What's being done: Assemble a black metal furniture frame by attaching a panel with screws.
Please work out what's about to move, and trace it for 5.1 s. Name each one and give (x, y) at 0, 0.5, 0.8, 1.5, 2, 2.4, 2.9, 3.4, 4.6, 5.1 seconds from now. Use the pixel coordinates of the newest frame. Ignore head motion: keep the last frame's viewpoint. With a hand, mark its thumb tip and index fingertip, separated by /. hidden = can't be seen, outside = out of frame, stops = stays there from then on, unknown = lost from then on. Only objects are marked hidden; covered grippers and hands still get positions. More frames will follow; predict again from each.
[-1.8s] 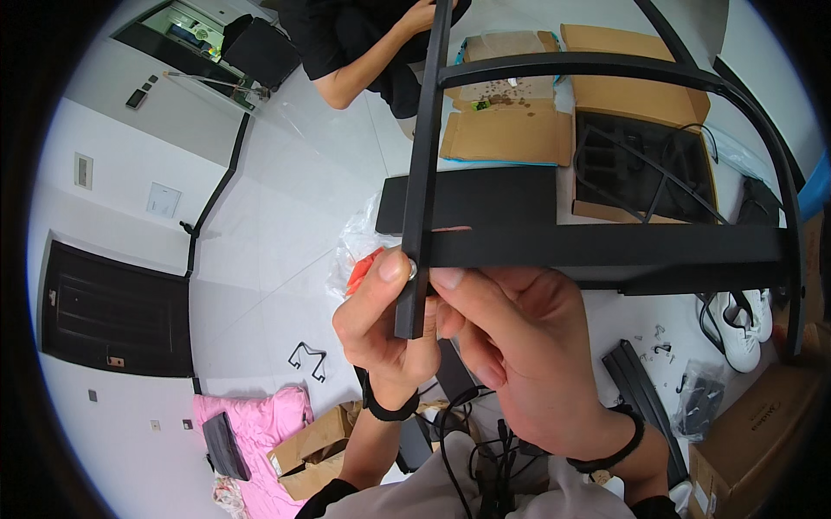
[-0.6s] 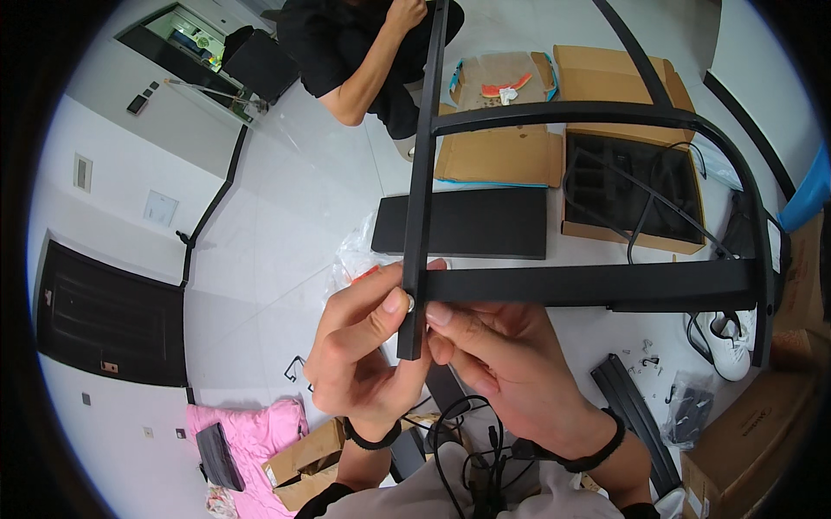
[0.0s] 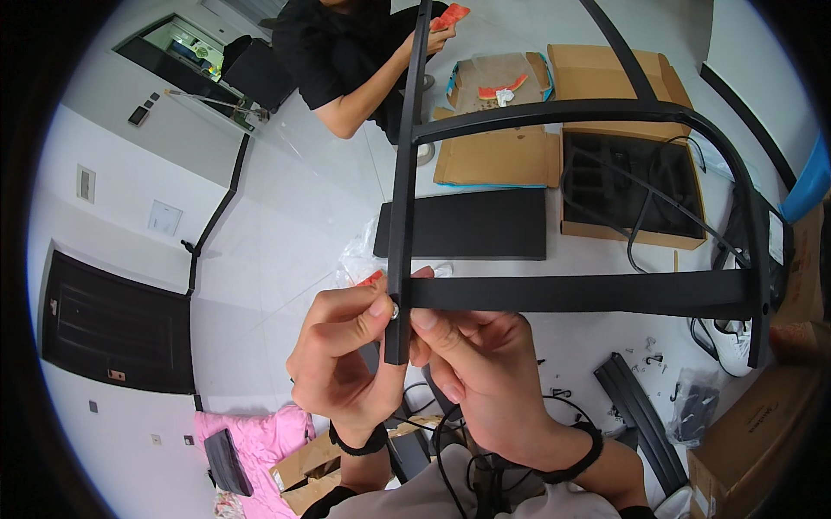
black metal shelf panel: (580, 292) (579, 292) (580, 301) (576, 307) (578, 310) (577, 307) (572, 311) (574, 293) stops
silver screw: (395, 310) (393, 312) (395, 319) (395, 323) (396, 328) (393, 326) (393, 325) (387, 311) stops
left hand: (403, 315)/(379, 307) (397, 314)/(377, 309) (408, 317)/(377, 313) (420, 324)/(382, 310) (422, 329)/(387, 318) (429, 336)/(375, 324) (394, 326)/(379, 315) (395, 313)/(366, 303) stops
right hand: (419, 311)/(401, 311) (439, 347)/(414, 307) (446, 359)/(413, 306) (448, 377)/(420, 315) (441, 353)/(420, 320) (440, 367)/(424, 320) (439, 380)/(420, 325) (431, 377)/(418, 305) stops

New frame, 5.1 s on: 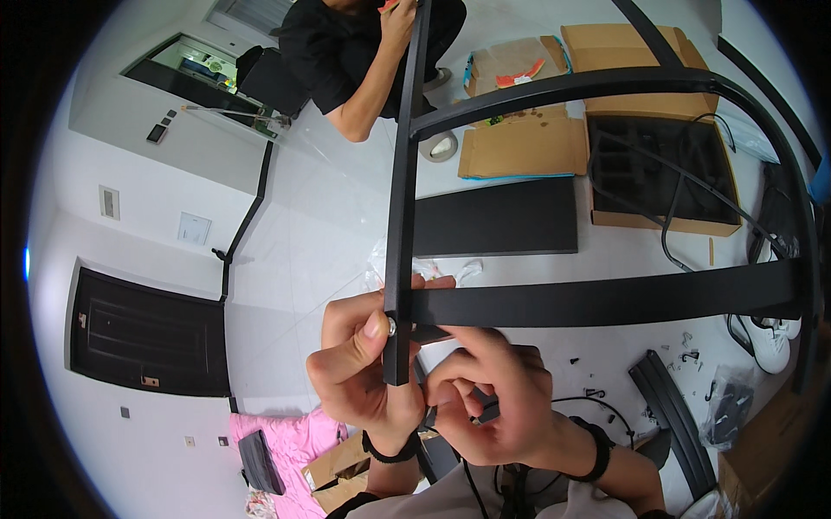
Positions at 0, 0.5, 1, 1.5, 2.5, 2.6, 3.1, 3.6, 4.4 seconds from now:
black metal tube frame: (564, 87) (564, 87) (564, 90) (567, 85) (573, 85) (573, 85) (571, 90) (572, 88) (582, 69)
black metal shelf panel: (601, 302) (600, 301) (599, 306) (603, 301) (614, 296) (613, 299) (613, 311) (616, 306) (633, 275)
silver screw: (391, 327) (391, 328) (393, 332) (396, 329) (402, 328) (403, 334) (401, 341) (401, 333) (420, 314)
left hand: (398, 327)/(375, 315) (402, 325)/(378, 314) (404, 330)/(366, 328) (402, 327)/(377, 315) (407, 334)/(385, 321) (408, 338)/(388, 317) (414, 347)/(394, 327) (420, 343)/(395, 324) (457, 342)/(436, 295)
right hand: (449, 390)/(432, 316) (450, 392)/(437, 314) (452, 388)/(434, 320) (457, 391)/(431, 322) (420, 337)/(434, 317) (428, 342)/(440, 321) (431, 351)/(446, 321) (434, 337)/(445, 320) (450, 314)/(459, 291)

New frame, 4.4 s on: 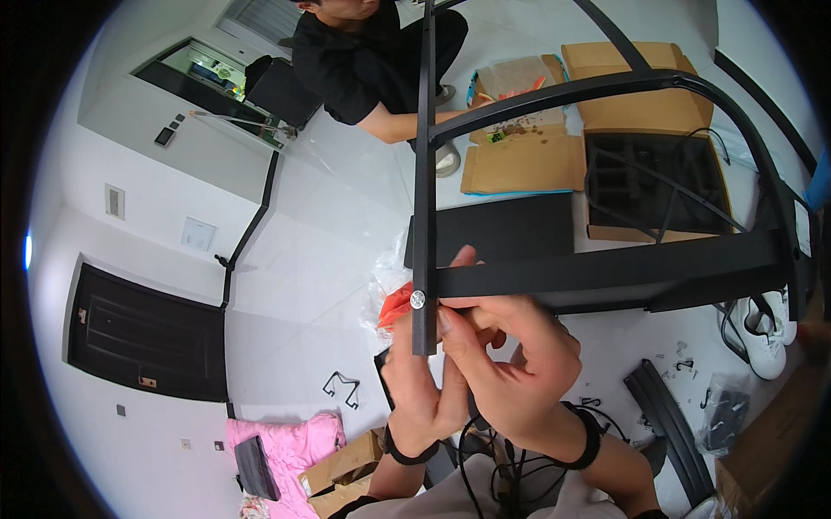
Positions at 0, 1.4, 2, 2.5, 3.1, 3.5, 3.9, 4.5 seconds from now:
black metal tube frame: (565, 93) (562, 55) (479, 122) (439, 113) (433, 122) (442, 107) (449, 113) (447, 90)
black metal shelf panel: (610, 278) (597, 243) (487, 260) (533, 256) (472, 258) (472, 246) (470, 248) (448, 244)
silver screw: (417, 300) (394, 244) (359, 250) (331, 254) (329, 259) (334, 254) hidden hidden
silver screw: hidden hidden hidden hidden (698, 210) (711, 194) (716, 222) (737, 183)
left hand: (452, 339)/(433, 296) (491, 266)/(479, 260) (421, 267)/(411, 257) (615, 322)/(530, 210) (685, 306)/(624, 226) (624, 234)/(617, 229) (614, 231)/(616, 249) (569, 216)/(571, 229)
right hand: (444, 311)/(452, 290) (740, 330)/(744, 323) (694, 375)/(697, 372) (736, 347)/(739, 340) (691, 220)/(705, 189) (696, 207)/(729, 176) (711, 242)/(724, 206) (744, 248)/(742, 168)

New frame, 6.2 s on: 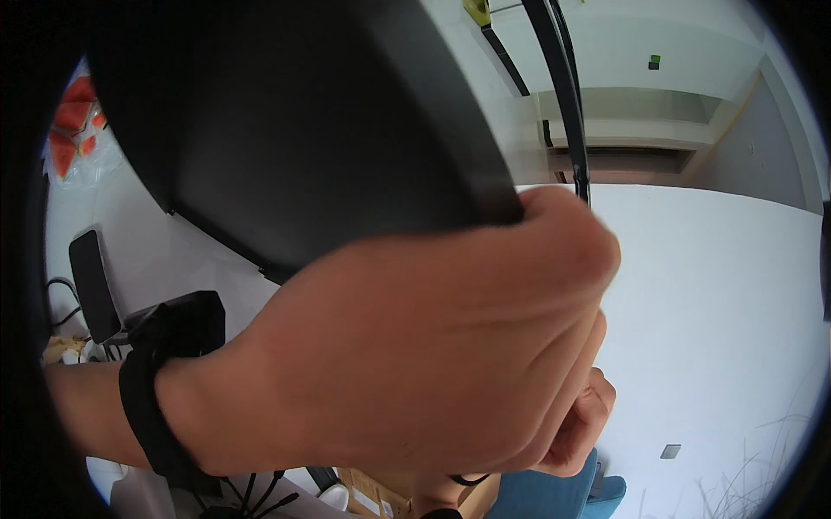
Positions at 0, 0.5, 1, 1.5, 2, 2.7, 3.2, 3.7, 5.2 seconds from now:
black metal tube frame: (561, 84) (541, 40) (578, 95) (549, 169) (554, 102) (588, 164) (586, 151) (586, 143) (586, 153)
black metal shelf panel: (305, 136) (301, 153) (363, 131) (501, 341) (434, 294) (481, 336) (473, 330) (465, 328) (472, 331)
silver screw: hidden hidden hidden (563, 322) (554, 294) (552, 347) (557, 339) (557, 339) (562, 349)
left hand: (510, 278)/(500, 296) (510, 306)/(509, 310) (503, 317)/(565, 302) (543, 412)/(569, 249) (547, 385)/(561, 248) (541, 399)/(555, 329) (550, 393)/(564, 319) (547, 396)/(575, 325) (553, 409)/(578, 331)
right hand: (531, 368)/(578, 365) (519, 373)/(554, 388) (490, 378)/(531, 356) (329, 385)/(334, 382) (314, 369)/(317, 369) (336, 386)/(340, 382) (454, 335)/(446, 311) (491, 348)/(510, 324) (501, 346)/(514, 324)

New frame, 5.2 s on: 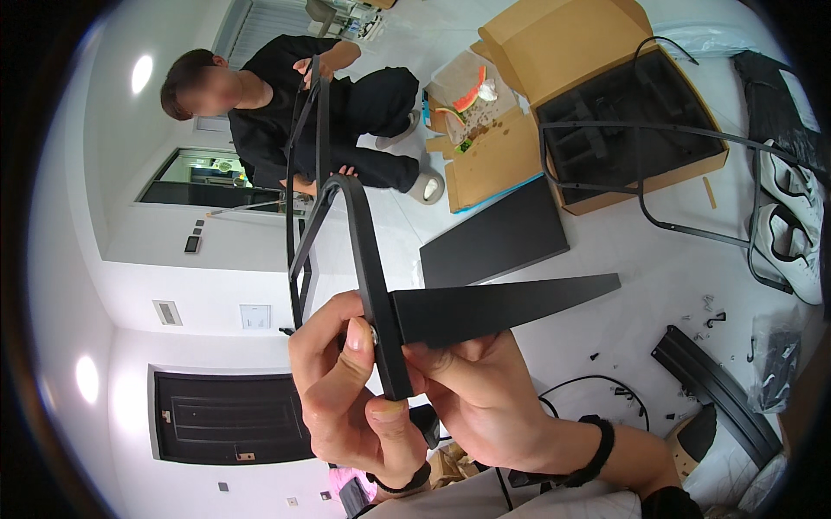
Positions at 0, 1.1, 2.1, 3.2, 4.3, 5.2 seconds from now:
black metal tube frame: (325, 195) (314, 204) (287, 226) (286, 244) (286, 247) (309, 217)
black metal shelf panel: (493, 306) (493, 316) (466, 314) (316, 363) (386, 332) (490, 297)
silver screw: (374, 335) (385, 349) (396, 337) hidden hidden (376, 311)
left hand: (382, 403)/(351, 320) (394, 412)/(360, 338) (413, 412)/(374, 323) (450, 341)/(409, 284) (461, 358)/(411, 296) (390, 372)/(365, 309)
right hand: (414, 342)/(394, 328) (418, 350)/(416, 345) (442, 340)/(426, 329) (491, 295)/(446, 294) (452, 321)/(443, 325) (439, 351)/(418, 310)

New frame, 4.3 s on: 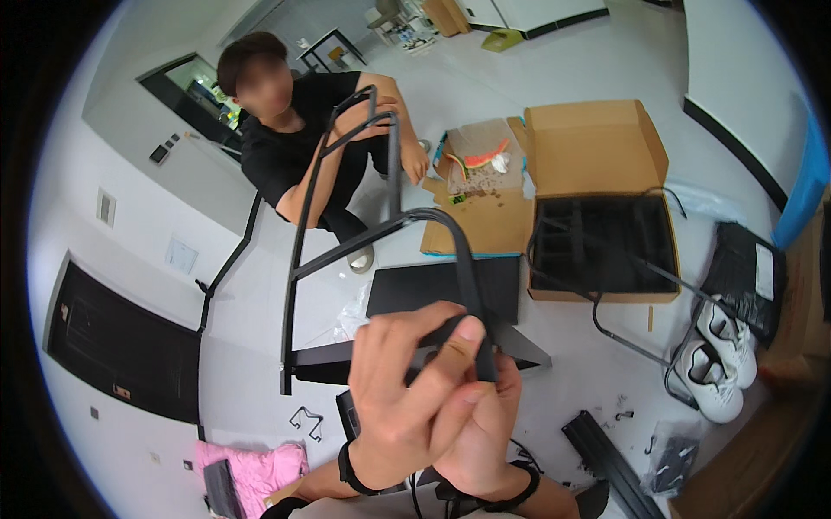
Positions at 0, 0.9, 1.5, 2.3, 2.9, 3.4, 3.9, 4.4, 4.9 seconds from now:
black metal tube frame: (364, 239) (430, 235) (440, 237) (441, 239) (431, 239) (404, 244) (406, 243) (394, 254) (390, 256)
black metal shelf panel: (435, 348) (524, 344) (526, 344) (525, 345) (528, 345) (518, 353) (520, 349) (517, 356) (519, 358)
silver screw: hidden (448, 330) (443, 326) (440, 329) (445, 335) (450, 347) (440, 339) (445, 344) (455, 345)
left hand: (489, 382)/(473, 327) (456, 381)/(430, 325) (449, 380)/(419, 318) (454, 389)/(410, 329) (451, 391)/(424, 327) (456, 392)/(435, 343) (445, 388)/(427, 337) (451, 393)/(438, 339) (473, 397)/(455, 344)
right hand: (464, 353)/(458, 354) (462, 374)/(452, 337) (471, 395)/(460, 357) (473, 398)/(459, 349) (481, 390)/(476, 344) (461, 374)/(448, 347) (466, 362)/(442, 350) (459, 374)/(453, 354) (463, 364)/(447, 357)

